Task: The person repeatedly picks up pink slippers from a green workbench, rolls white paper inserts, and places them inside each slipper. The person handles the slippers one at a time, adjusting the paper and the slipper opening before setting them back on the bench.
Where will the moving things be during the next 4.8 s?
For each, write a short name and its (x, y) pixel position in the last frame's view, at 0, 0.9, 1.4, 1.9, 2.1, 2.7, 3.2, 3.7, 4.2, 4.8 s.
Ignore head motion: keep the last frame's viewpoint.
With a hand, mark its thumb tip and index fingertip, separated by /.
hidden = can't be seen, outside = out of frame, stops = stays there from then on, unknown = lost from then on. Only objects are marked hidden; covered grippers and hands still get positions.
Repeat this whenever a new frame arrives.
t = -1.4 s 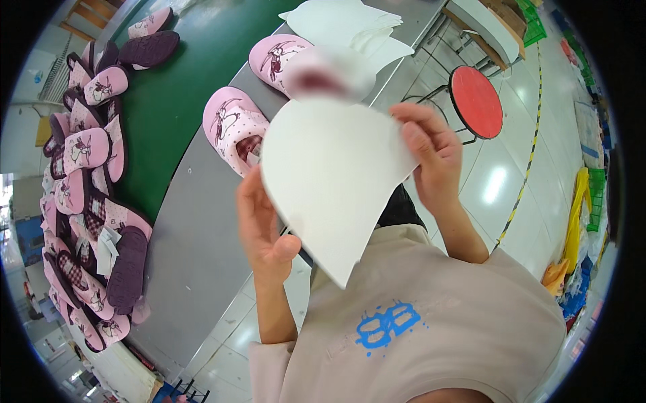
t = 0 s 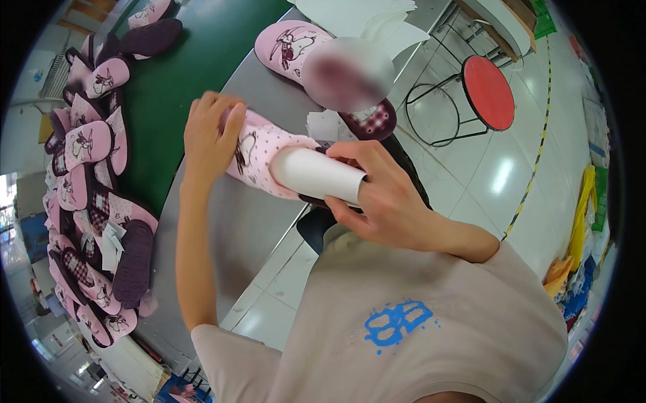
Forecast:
pink cartoon slipper: (275, 161) (274, 174) (284, 184) (290, 193) (292, 202) (282, 181) (290, 168) (303, 161) (299, 169) (302, 164)
white paper insert: (315, 173) (290, 178) hidden hidden hidden hidden hidden hidden hidden hidden
white paper insert: (348, 12) (348, 12) (348, 12) (348, 12) (348, 12) (348, 12) (348, 12) (348, 12) (332, 1) outside
left hand: (236, 107)/(239, 105) (199, 135)/(207, 143) (193, 136)/(207, 140) (199, 158)/(213, 152) (216, 183)/(228, 161) (222, 207)/(225, 172) (201, 120)/(213, 129) (298, 160)/(289, 135) (288, 172)/(298, 146) (281, 156)/(280, 98)
right hand: (336, 197)/(339, 176) (307, 203)/(301, 180) (305, 213)/(296, 208) (312, 231)/(292, 218) (292, 259)/(265, 228) (254, 230)/(243, 216) (300, 207)/(278, 191) (341, 18)/outside (327, 32)/(340, 12) (351, 14)/outside

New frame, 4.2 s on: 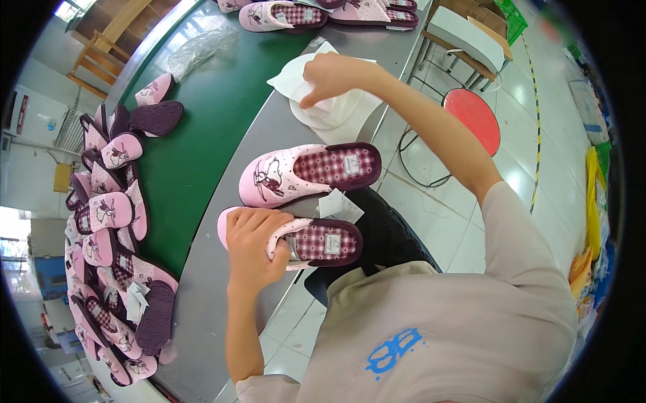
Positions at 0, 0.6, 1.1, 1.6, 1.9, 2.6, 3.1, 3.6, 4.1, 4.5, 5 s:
pink cartoon slipper: (308, 173) (308, 173) (308, 173) (308, 173) (308, 173) (289, 148) (290, 148) (280, 150) (285, 149) (297, 151) (297, 156)
white paper insert: (306, 79) (308, 75) (321, 146) (296, 210) (285, 194) (332, 159) (308, 150) (276, 143) (290, 155) (283, 152) (276, 163)
left hand: (281, 243)/(288, 221) (275, 230)/(269, 183) (274, 228)/(260, 187) (317, 235)/(226, 160) (261, 212)/(194, 165) (255, 120)/(262, 117) (254, 121)/(263, 121) (251, 117)/(264, 119) (249, 120)/(263, 122) (248, 122)/(261, 122) (245, 126)/(256, 118)
right hand: (306, 110)/(317, 85) (323, 90)/(299, 79) (357, 150)/(335, 133) (341, 214)/(327, 178) (405, 186)/(374, 166) (345, 174)/(358, 165) (328, 171)/(341, 159) (281, 149)/(280, 138) (301, 173)/(300, 155) (296, 192)/(294, 151) (271, 212)/(275, 179)

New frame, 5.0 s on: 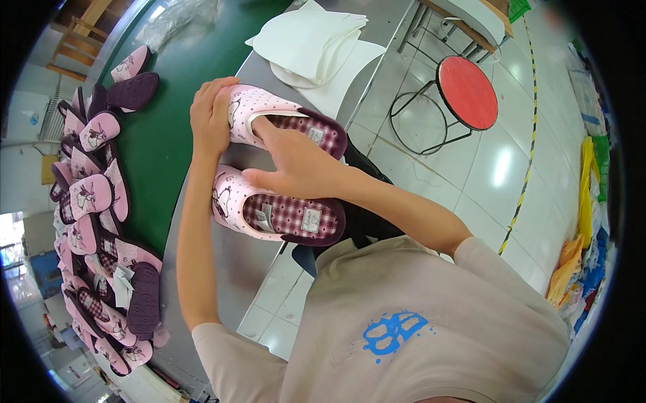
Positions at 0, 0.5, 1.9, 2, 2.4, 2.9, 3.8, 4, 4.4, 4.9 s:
pink cartoon slipper: (280, 119) (247, 142) (256, 129) (255, 129) (255, 130) (261, 131) (270, 138) (268, 131) (271, 135) (264, 136)
white paper insert: (253, 126) (268, 141) hidden hidden hidden hidden hidden hidden hidden hidden
left hand: (222, 90)/(234, 81) (198, 151)/(199, 154) (198, 138)/(211, 130) (197, 138)/(210, 130) (194, 145)/(206, 134) (194, 146)/(208, 138) (243, 166)/(227, 131) (260, 178)/(229, 130) (268, 183)/(235, 133) (232, 145)/(222, 131)
right hand: (250, 181)/(255, 145) (259, 192)/(248, 177) (264, 164)/(275, 161) (271, 163)/(273, 160) (262, 156)/(263, 154) (262, 164)/(269, 166) (264, 178)/(240, 170) (262, 176)/(237, 165) (265, 182)/(242, 170) (285, 156)/(276, 147)

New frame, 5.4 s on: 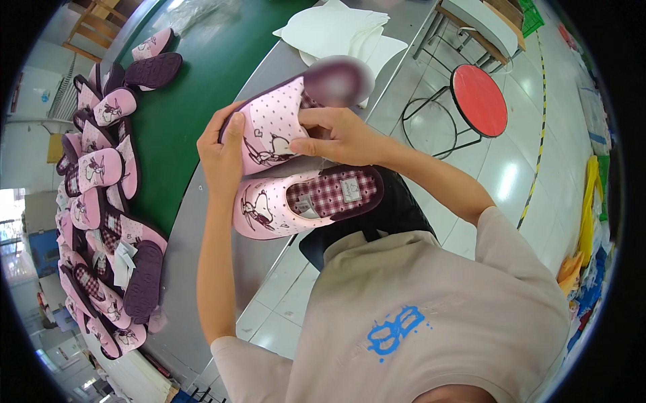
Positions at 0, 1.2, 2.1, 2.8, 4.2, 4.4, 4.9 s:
pink cartoon slipper: (307, 201) (304, 207) (254, 166) (254, 165) (257, 164) (255, 164) (228, 7)
pink cartoon slipper: (288, 118) (306, 115) (307, 118) (308, 114) (307, 114) (305, 112) outside
left hand: (240, 113)/(244, 107) (310, 222)/(258, 180) (279, 175)/(260, 165) (270, 165)/(263, 162) (273, 167)/(272, 173) (272, 166)/(272, 172) outside
right hand: (293, 151)/(297, 143) (290, 135)/(306, 129) (314, 144)/(313, 136) (313, 140)/(311, 132) (311, 137)/(312, 130) (312, 138)/(310, 130) outside

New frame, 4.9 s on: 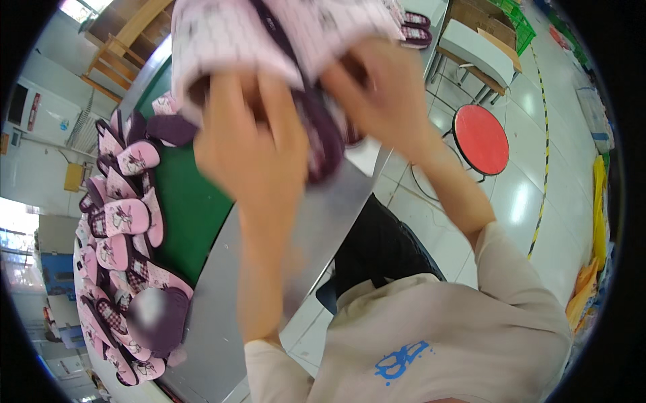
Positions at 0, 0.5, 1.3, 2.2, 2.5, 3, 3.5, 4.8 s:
pink cartoon slipper: (247, 76) outside outside outside hidden hidden hidden hidden
pink cartoon slipper: (333, 40) (341, 3) (341, 3) (341, 3) (341, 3) hidden hidden hidden
pink cartoon slipper: (111, 251) (111, 251) (117, 248) (210, 269) (210, 269) (210, 269) (210, 269) (220, 260)
pink cartoon slipper: (118, 218) (118, 218) (118, 218) (118, 218) (118, 218) (118, 218) (118, 218) (257, 230)
left hand: (273, 77)/(253, 69) (199, 157)/(185, 134) (138, 238)/(115, 232) (382, 294)/(373, 278) (465, 253)/(471, 238) (449, 255)/(451, 257) (460, 272)/(462, 283) (199, 263)/(186, 242)
right hand: (318, 69)/(340, 72) (371, 105)/(365, 96) (344, 185)/(339, 184) (323, 346)/(315, 350) (337, 342)/(327, 345) (340, 325)/(330, 328) (335, 303)/(323, 310) (258, 257)/(246, 245)

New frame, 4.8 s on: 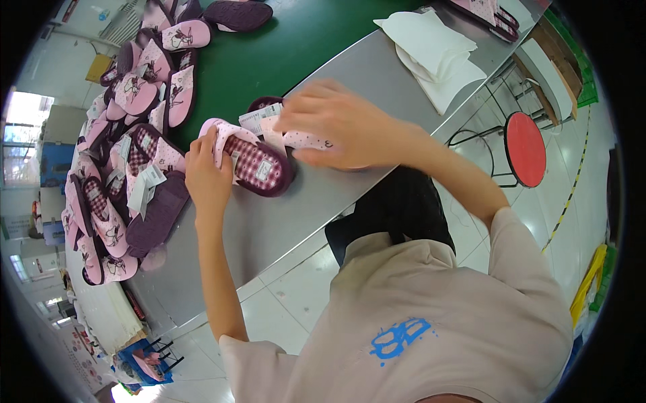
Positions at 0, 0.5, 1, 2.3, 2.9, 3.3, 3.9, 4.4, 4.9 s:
pink cartoon slipper: (245, 156) (251, 175) (312, 170) (365, 132) (367, 129) (367, 129) (367, 129) (349, 132) (349, 129)
pink cartoon slipper: (303, 131) (338, 123) (385, 87) stops
white paper insert: (424, 42) (424, 42) (424, 42) (426, 38) (415, 140) (399, 167) (420, 155) (418, 140) (385, 109)
left hand: (219, 154)/(214, 126) (221, 187)/(213, 152) (313, 174)/(270, 151) (369, 167)/(351, 128) (367, 227)/(329, 159) (343, 207)/(334, 141) (322, 202)/(304, 134) (328, 156)/(338, 92) (332, 156)/(339, 93)
right hand: (303, 152)/(293, 136) (373, 95)/(362, 90) (408, 120)/(397, 92) (433, 56)/(429, 56) (444, 177)/(427, 190) (391, 206)/(399, 247) (377, 253)/(382, 190) (418, 184)/(420, 159) (381, 151)/(380, 125)

